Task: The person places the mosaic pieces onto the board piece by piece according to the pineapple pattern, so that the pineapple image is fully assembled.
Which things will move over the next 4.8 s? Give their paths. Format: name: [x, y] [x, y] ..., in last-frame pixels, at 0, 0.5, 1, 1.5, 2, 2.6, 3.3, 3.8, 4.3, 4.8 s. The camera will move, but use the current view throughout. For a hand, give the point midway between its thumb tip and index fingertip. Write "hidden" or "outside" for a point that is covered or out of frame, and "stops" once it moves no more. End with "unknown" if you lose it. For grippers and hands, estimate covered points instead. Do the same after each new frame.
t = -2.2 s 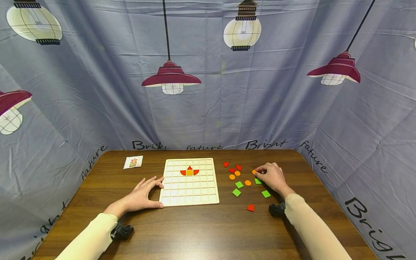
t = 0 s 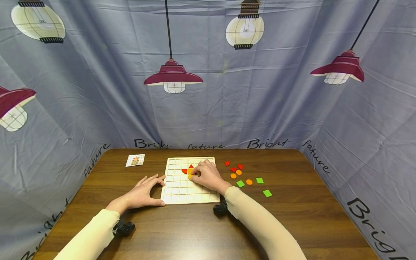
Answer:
right hand: [195, 178] [194, 178] [208, 170] [232, 166] [246, 167] [246, 168] [254, 169] [251, 167] [252, 171] [250, 171]

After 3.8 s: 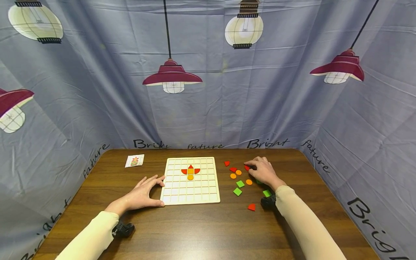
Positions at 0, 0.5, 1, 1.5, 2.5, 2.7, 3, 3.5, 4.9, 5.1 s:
red quarter-circle piece: [247, 168] [246, 170] [246, 169] [246, 169] [247, 171] [247, 170] [246, 168] [211, 173] [197, 177] [197, 177]
right hand: [251, 167] [252, 171] [250, 171] [249, 171] [252, 172] [252, 172] [249, 170] [216, 174] [203, 178] [204, 178]

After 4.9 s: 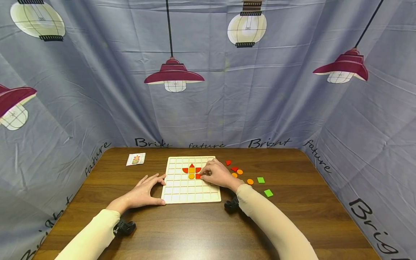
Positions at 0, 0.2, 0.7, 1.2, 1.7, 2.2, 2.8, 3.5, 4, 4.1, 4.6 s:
red quarter-circle piece: [235, 169] [235, 169] [234, 169] [234, 169] [234, 169] [233, 169] [232, 169] [229, 167] [195, 173] [191, 174] [185, 177]
right hand: [204, 177] [205, 177] [227, 170] [239, 170] [238, 168] [238, 169] [238, 170] [234, 169] [202, 174] [198, 175] [191, 177]

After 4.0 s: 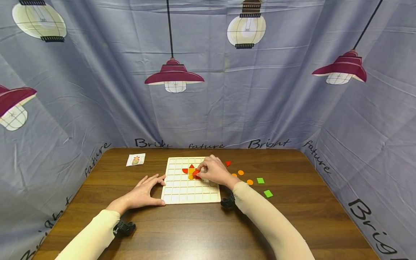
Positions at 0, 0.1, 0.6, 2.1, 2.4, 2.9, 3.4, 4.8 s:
red quarter-circle piece: [195, 173] [191, 174] [185, 177] stops
green square piece: [241, 184] [241, 184] [241, 184] [241, 184] [241, 184] [241, 184] [241, 184] [236, 177]
right hand: [202, 174] [198, 175] [190, 177] [216, 162] [237, 163] [247, 183] [247, 185] [241, 179]

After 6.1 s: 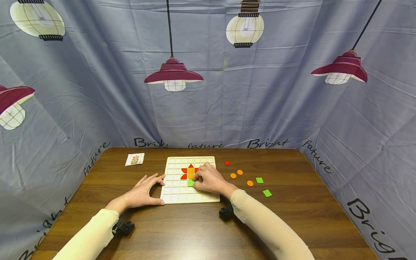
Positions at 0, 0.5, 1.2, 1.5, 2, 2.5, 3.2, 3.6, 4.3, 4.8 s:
orange circle piece: [240, 172] [240, 172] [240, 172] [240, 172] [240, 172] [240, 172] [240, 172] [240, 172] [234, 171] [214, 176]
right hand: [198, 184] [197, 183] [204, 179] [220, 172] [240, 170] [244, 172] [243, 174] [244, 174] [239, 173] [217, 178]

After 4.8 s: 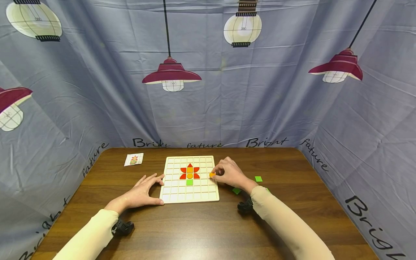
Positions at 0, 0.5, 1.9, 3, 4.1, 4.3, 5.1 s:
orange circle piece: [213, 176] [198, 182] stops
right hand: [216, 177] [202, 183] [217, 171] [254, 178] [252, 183] stops

